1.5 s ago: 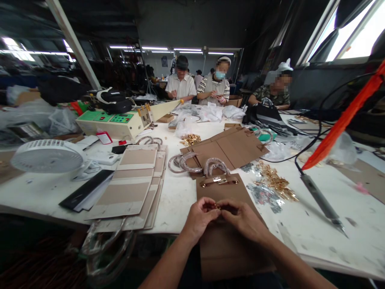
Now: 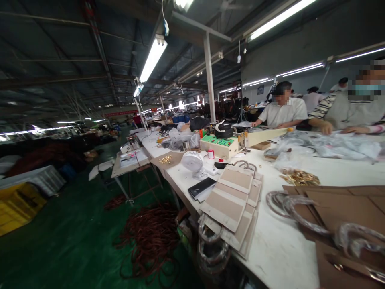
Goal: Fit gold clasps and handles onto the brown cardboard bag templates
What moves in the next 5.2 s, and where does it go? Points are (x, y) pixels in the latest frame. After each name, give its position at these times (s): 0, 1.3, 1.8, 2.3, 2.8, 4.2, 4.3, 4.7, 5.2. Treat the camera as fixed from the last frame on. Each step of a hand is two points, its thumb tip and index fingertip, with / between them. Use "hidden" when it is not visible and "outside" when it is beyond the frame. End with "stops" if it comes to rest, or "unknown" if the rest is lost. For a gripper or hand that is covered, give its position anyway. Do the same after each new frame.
brown bag template with handles: (352, 273) (352, 273) outside outside outside outside outside outside outside

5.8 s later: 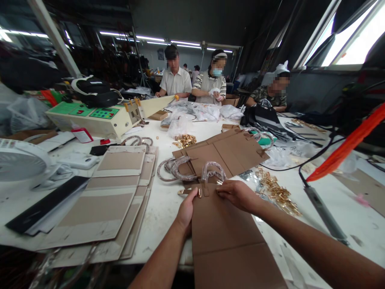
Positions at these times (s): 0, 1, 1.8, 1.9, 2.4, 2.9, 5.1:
brown bag template with handles: (229, 242) hidden hidden hidden (56, 216) (64, 229) (64, 229)
small gold clasp: (218, 190) (246, 217) hidden hidden hidden hidden hidden
left hand: (199, 189)/(212, 192) outside/(243, 195) (146, 277)/(142, 226) outside/(141, 254) unknown
right hand: (221, 193)/(222, 199) outside/(251, 212) (243, 179)/(204, 152) (221, 171)/(193, 157) (128, 152)/(140, 138) (253, 195)/(247, 190) (217, 231)/(213, 231)

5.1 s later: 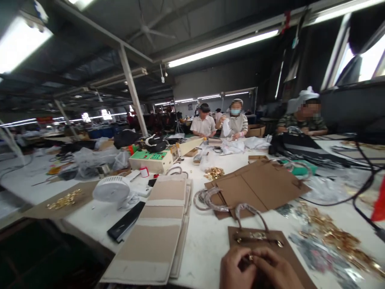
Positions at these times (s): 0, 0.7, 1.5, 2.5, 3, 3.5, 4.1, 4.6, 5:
brown bag template with handles: (271, 261) (271, 261) (271, 261) (271, 261) (271, 261) (271, 261) (271, 261) (296, 288) (291, 267)
small gold clasp: (250, 258) (254, 257) (254, 253) hidden hidden (257, 258) (269, 250) (267, 243) (274, 226)
left hand: (256, 265)/(256, 255) (251, 248)/(251, 242) (255, 256)/(254, 253) unknown

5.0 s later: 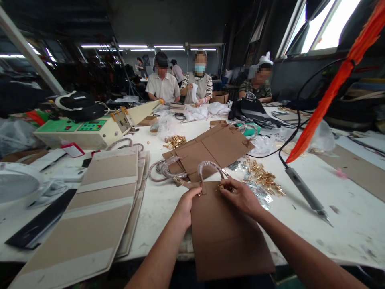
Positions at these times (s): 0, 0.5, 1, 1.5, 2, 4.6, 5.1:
brown bag template with handles: (229, 233) (223, 226) (221, 225) (222, 225) (223, 227) (68, 237) (68, 237)
left hand: (201, 189)/(208, 193) (197, 189)/(207, 190) (197, 189)/(207, 189) (197, 189)/(207, 189) (198, 190)/(206, 190) (136, 161)/(135, 153) (205, 133)/(196, 131)
right hand: (224, 190)/(222, 187) (220, 188)/(216, 188) (217, 191)/(216, 192) (217, 191)/(214, 192) (217, 191)/(216, 194) (221, 164)/(225, 166) (223, 160)/(227, 164)

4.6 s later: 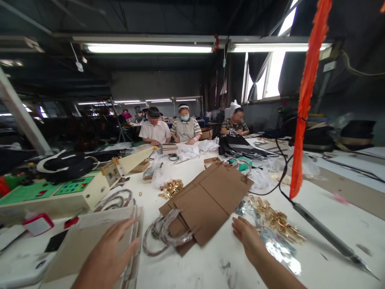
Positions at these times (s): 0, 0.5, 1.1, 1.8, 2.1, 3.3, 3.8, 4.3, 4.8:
stack of brown bag templates: (206, 201) (211, 195) (216, 186) (271, 205) outside outside outside outside outside
left hand: (139, 235)/(136, 221) (205, 175)/(195, 173) (218, 171)/(215, 171) (221, 161)/(204, 151) outside/(220, 274) outside unknown
right hand: (234, 215)/(236, 214) (234, 207)/(237, 209) (236, 202)/(235, 202) outside/(269, 259) unknown

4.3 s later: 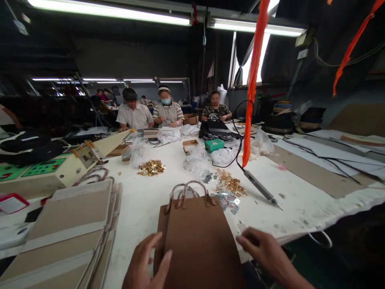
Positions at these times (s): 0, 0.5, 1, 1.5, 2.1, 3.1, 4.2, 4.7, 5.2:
stack of brown bag templates: (199, 249) (199, 249) (199, 249) (197, 275) (197, 275) (197, 276) (199, 276) (197, 274) (193, 254)
small gold clasp: hidden hidden hidden (190, 230) (185, 221) (176, 224) (177, 225) (175, 226) (171, 220)
left hand: (165, 251)/(159, 236) (184, 213)/(173, 200) (183, 211)/(178, 211) (171, 220)/(171, 217) (168, 223)/(173, 232) (167, 225)/(171, 240) (170, 227)/(177, 243) (168, 229)/(179, 230) (165, 221)/(170, 231)
right hand: (236, 238)/(240, 247) (215, 192)/(216, 192) (211, 189)/(212, 194) (190, 232)/(193, 227) (182, 223)/(182, 215) (176, 227)/(174, 225) (178, 228)/(179, 223) (177, 227)/(176, 227) (178, 220)/(178, 216)

